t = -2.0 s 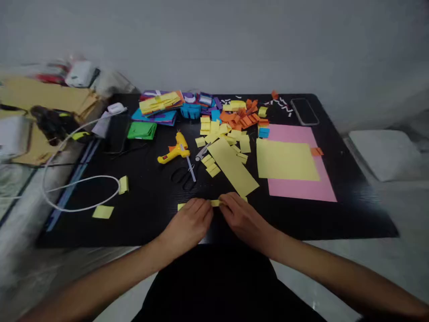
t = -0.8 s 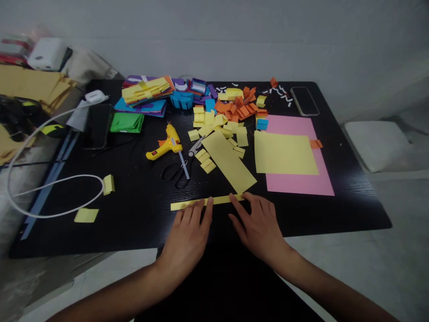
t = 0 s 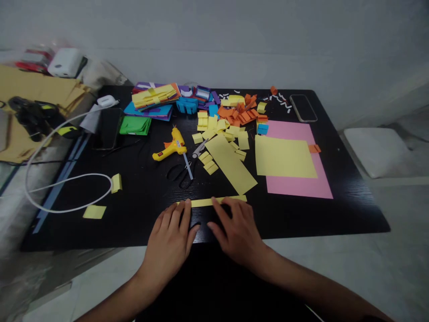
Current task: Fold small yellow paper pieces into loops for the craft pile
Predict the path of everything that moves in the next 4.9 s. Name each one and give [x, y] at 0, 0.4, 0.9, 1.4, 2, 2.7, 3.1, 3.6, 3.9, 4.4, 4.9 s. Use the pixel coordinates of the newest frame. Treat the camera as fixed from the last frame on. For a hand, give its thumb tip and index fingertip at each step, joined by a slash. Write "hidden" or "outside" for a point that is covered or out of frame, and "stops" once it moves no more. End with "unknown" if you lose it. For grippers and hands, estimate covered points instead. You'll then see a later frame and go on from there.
folded yellow paper strip: [210, 202] [209, 202] [210, 201] [210, 201] [210, 202] [211, 201] [207, 202] [218, 160] [214, 166] [212, 172] [206, 167]
left hand: [196, 223]/[190, 202] [195, 223]/[189, 201] [194, 223]/[188, 201] [191, 223]/[189, 201] [194, 222]/[188, 200] [185, 206]/[187, 195] [168, 145]/[173, 149] [221, 161]/[215, 159] [221, 170]/[215, 165] [216, 160]/[211, 163] [208, 157]/[207, 168]
right hand: [211, 221]/[213, 199] [206, 218]/[207, 200] [247, 210]/[244, 196] [197, 224]/[194, 205] [236, 215]/[233, 200] [222, 202]/[219, 199] [224, 201]/[222, 207] [216, 171]/[218, 169] [216, 173]/[219, 172] [213, 180]/[221, 167] [222, 170]/[219, 174]

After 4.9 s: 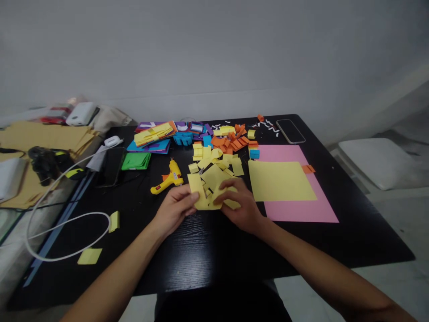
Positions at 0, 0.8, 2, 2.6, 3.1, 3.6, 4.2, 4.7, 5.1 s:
folded yellow paper strip: [202, 199] [212, 198] [213, 195] [212, 204] [211, 212] [217, 210] [218, 208] [220, 211] [220, 211]
left hand: [201, 193]/[202, 201] [210, 197]/[209, 208] [214, 204]/[212, 193] [205, 196]/[205, 190] [207, 197]/[210, 194] [210, 199]/[211, 194] [209, 197]/[212, 193] [210, 199]/[213, 196] [211, 200]/[213, 197]
right hand: [219, 200]/[216, 205] [225, 196]/[210, 187] [221, 188]/[219, 190] [216, 196]/[214, 188] [213, 200]/[213, 196] [214, 197]/[216, 193] [215, 199]/[214, 193] stops

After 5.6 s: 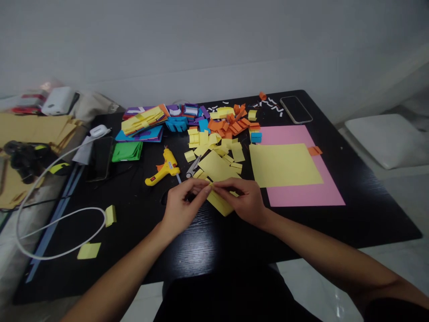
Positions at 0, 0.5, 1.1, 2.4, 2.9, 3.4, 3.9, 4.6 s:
folded yellow paper strip: [219, 202] [200, 184] [199, 181] [209, 173] [208, 174] [207, 173] [209, 172] [214, 173]
left hand: [209, 188]/[211, 186] [187, 174]/[187, 175] [184, 172]/[184, 174] [190, 173]/[191, 177] [192, 173]/[191, 177] [190, 172]/[189, 178] [191, 172]/[190, 179] [201, 179]/[198, 184]
right hand: [215, 189]/[212, 187] [212, 194]/[216, 190] [215, 184]/[224, 175] [223, 178]/[221, 172] [221, 174]/[224, 182] [221, 171]/[224, 181] [222, 177]/[225, 164] [230, 169]/[227, 164]

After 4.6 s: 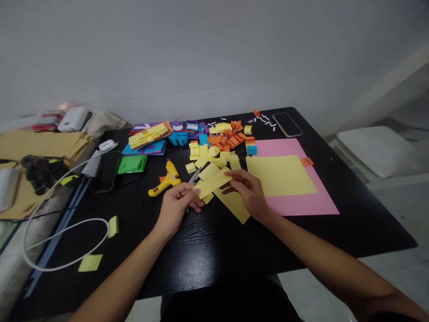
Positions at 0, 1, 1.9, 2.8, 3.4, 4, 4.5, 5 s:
folded yellow paper strip: [213, 183] [214, 183] [218, 195] [218, 195] [216, 193] [210, 207] [209, 194] [207, 189]
left hand: [201, 190]/[198, 194] [203, 188]/[201, 196] [216, 202]/[211, 205] [218, 203]/[212, 213] [216, 200]/[210, 210] [207, 194]/[204, 200] [200, 187]/[198, 188] [195, 183]/[195, 184]
right hand: [228, 180]/[225, 175] [228, 177]/[231, 181] [223, 178]/[222, 185] [224, 177]/[222, 185] [223, 177]/[223, 185] [207, 211]/[211, 206] [214, 196]/[212, 192] [216, 189]/[217, 187]

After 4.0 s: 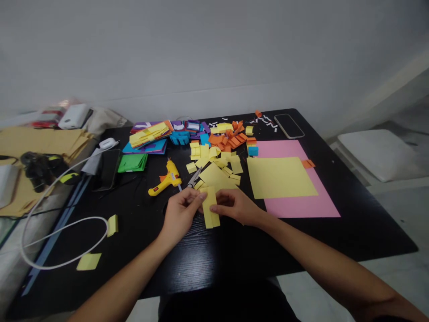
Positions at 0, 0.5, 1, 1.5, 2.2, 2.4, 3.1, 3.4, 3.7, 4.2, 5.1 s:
folded yellow paper strip: [210, 207] [210, 195] [207, 190] [208, 190] [208, 190] [210, 188] [210, 189] [216, 210] [219, 206] [218, 208] [209, 215]
left hand: [207, 194]/[204, 201] [200, 187]/[198, 189] [195, 184]/[195, 184] [197, 184]/[195, 184] [195, 185]/[194, 187] [198, 187]/[197, 189] [198, 187]/[197, 186] [206, 195]/[209, 192] [204, 195]/[208, 190] [207, 197]/[208, 190] [209, 196]/[205, 195]
right hand: [207, 212]/[211, 207] [214, 197]/[212, 193] [216, 190]/[217, 188] [217, 188]/[218, 185] [217, 188]/[218, 187] [218, 186]/[219, 185] [216, 191]/[219, 190] [207, 210]/[217, 210] [209, 203]/[212, 204] [210, 204]/[210, 204] [213, 207]/[207, 190]

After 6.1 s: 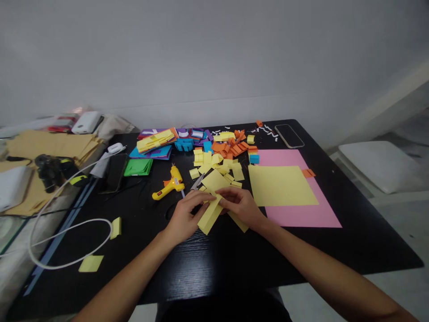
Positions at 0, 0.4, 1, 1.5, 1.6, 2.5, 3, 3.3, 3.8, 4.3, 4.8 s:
folded yellow paper strip: [210, 216] [207, 217] [208, 219] [209, 223] [209, 223] [214, 229] [217, 230] [217, 230] [220, 227] [220, 227] [217, 230]
left hand: [209, 203]/[216, 200] [214, 210]/[213, 202] [210, 204]/[210, 204] [213, 203]/[210, 202] [214, 203]/[209, 202] [214, 206]/[210, 203] [214, 208]/[210, 204] [214, 208]/[210, 204] [213, 209]/[212, 206] [211, 214]/[217, 207] [211, 207]/[210, 203]
right hand: [216, 201]/[215, 194] [215, 205]/[212, 195] [215, 208]/[211, 195] [214, 210]/[210, 199] [214, 211]/[210, 197] [214, 210]/[212, 205] [213, 210]/[214, 207] [213, 209]/[214, 206] [214, 207]/[213, 206] [214, 209]/[213, 206] [214, 211]/[213, 208]

